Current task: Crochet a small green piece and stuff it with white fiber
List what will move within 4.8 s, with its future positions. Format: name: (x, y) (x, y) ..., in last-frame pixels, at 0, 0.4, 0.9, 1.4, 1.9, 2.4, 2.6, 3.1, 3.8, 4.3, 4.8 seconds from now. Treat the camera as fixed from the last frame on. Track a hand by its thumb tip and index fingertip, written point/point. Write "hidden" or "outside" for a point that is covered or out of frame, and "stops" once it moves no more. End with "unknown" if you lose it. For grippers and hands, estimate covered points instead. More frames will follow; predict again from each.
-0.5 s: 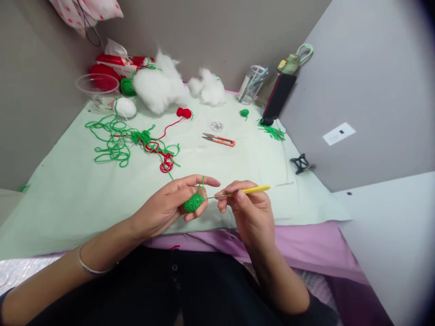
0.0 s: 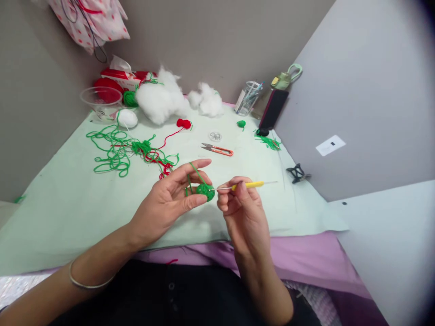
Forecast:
small green crochet piece: (206, 191) (204, 199) (195, 194) (196, 198) (200, 197) (202, 195) (202, 196) (200, 196) (200, 195) (202, 199) (202, 203)
yellow-handled crochet hook: (247, 186) (242, 184) (243, 201) (236, 190) (245, 198) (246, 195) (250, 193) (252, 193) (263, 203) (261, 212) (230, 202)
left hand: (210, 196)/(212, 164) (209, 201)/(212, 171) (196, 181)/(206, 171) (201, 188)/(212, 176) (200, 187)/(212, 181) (206, 193)/(210, 179) (208, 196)/(212, 180) (209, 202)/(208, 179) (208, 201)/(204, 170) (209, 202)/(198, 158) (211, 208)/(208, 176)
right hand: (240, 181)/(233, 185) (232, 179)/(225, 183) (222, 194)/(218, 189) (228, 188)/(223, 189) (228, 191)/(224, 189) (232, 190)/(226, 189) (239, 190)/(229, 191) (239, 191)/(228, 191) (248, 193)/(239, 188) (241, 201)/(229, 196) (210, 194)/(210, 189)

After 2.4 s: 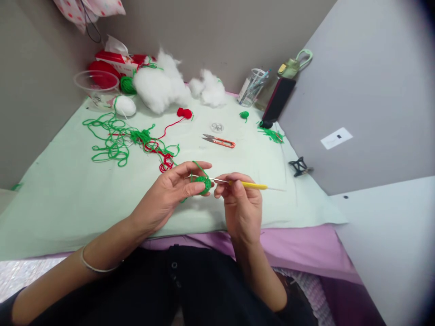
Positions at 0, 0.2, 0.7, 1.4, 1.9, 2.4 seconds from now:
yellow-handled crochet hook: (249, 185) (253, 183) (255, 182) (266, 192) (265, 201) (232, 192)
left hand: (208, 182)/(211, 168) (209, 186)/(213, 169) (211, 191)/(209, 169) (209, 191)/(205, 159) (210, 192)/(199, 147) (213, 197)/(209, 165)
right hand: (235, 179)/(228, 178) (242, 180)/(232, 181) (242, 181)/(230, 180) (251, 183)/(242, 177) (243, 190)/(232, 185) (212, 183)/(211, 178)

